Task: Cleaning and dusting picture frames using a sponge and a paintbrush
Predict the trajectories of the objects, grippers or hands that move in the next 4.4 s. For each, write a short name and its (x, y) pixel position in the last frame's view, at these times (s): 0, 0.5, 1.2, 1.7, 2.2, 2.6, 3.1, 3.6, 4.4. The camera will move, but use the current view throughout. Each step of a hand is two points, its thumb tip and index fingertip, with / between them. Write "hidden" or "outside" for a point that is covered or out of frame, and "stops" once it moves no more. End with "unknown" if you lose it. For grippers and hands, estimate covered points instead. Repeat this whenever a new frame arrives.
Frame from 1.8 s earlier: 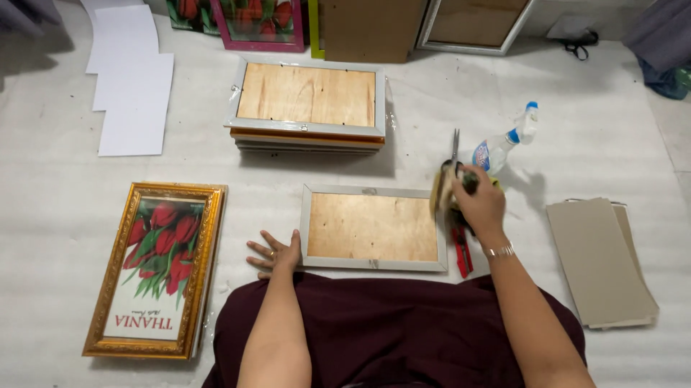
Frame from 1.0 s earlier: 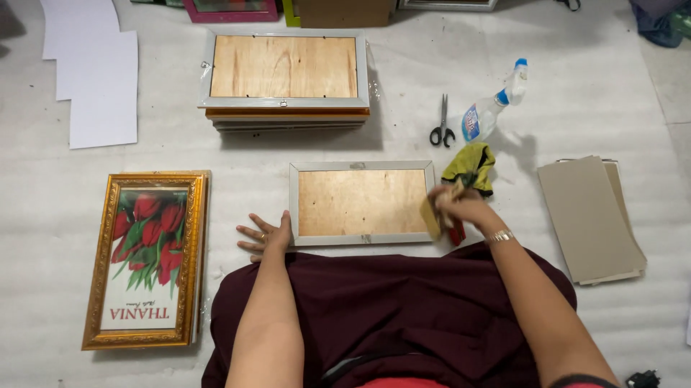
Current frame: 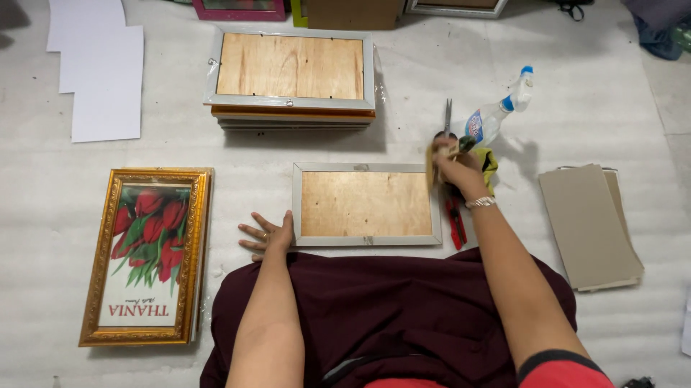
paintbrush with green-tipped wooden handle: (445, 157) (445, 152) (356, 220) (335, 222) (432, 224) (315, 205) (325, 185) (313, 177) (299, 183)
left hand: (287, 210)/(251, 215) (289, 210)/(253, 214) (285, 210)/(254, 215) (274, 209)/(255, 214) stops
right hand: (425, 157)/(436, 149) (432, 157)/(434, 141) (357, 231)/(353, 219) (336, 232)/(334, 222) (426, 232)/(426, 218) (311, 210)/(315, 204) (307, 191)/(315, 187) (323, 183)/(308, 170) (307, 185)/(292, 175)

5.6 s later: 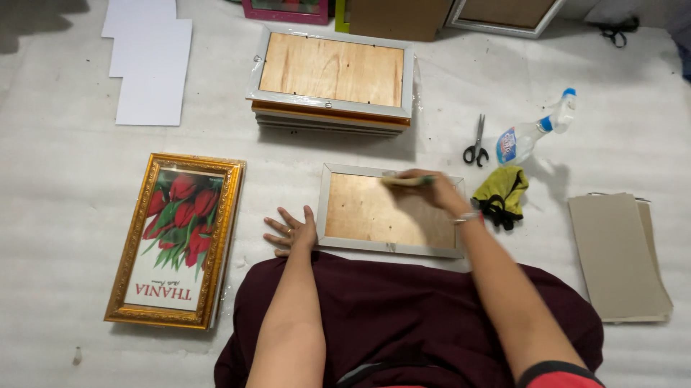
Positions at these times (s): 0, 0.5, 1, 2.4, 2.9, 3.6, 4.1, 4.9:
paintbrush with green-tipped wooden handle: (404, 181) (359, 224) (356, 173) (430, 228) (454, 206) (430, 219) (426, 159) (355, 222)
right hand: (406, 192)/(401, 180) (362, 229)/(351, 212) (348, 179)/(350, 170) (421, 232)/(420, 217) (444, 204)/(452, 195) (418, 222)/(422, 213) (412, 172)/(410, 156) (349, 229)/(343, 210)

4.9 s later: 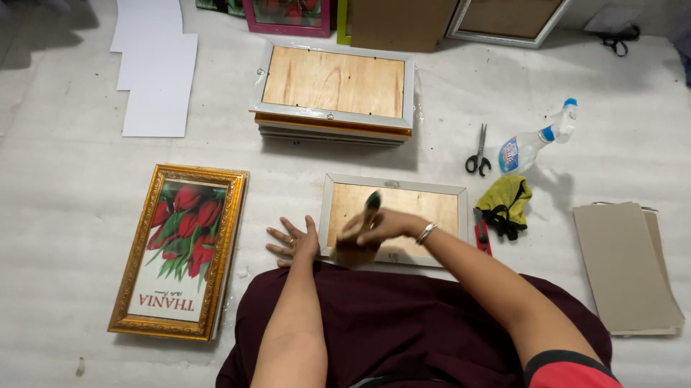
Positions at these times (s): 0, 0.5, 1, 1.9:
paintbrush with green-tipped wooden handle: (361, 232) (359, 190) (359, 148) (456, 197)
right hand: (355, 239)/(348, 220) (353, 197)/(358, 181) (351, 161)/(352, 146) (453, 197)/(456, 205)

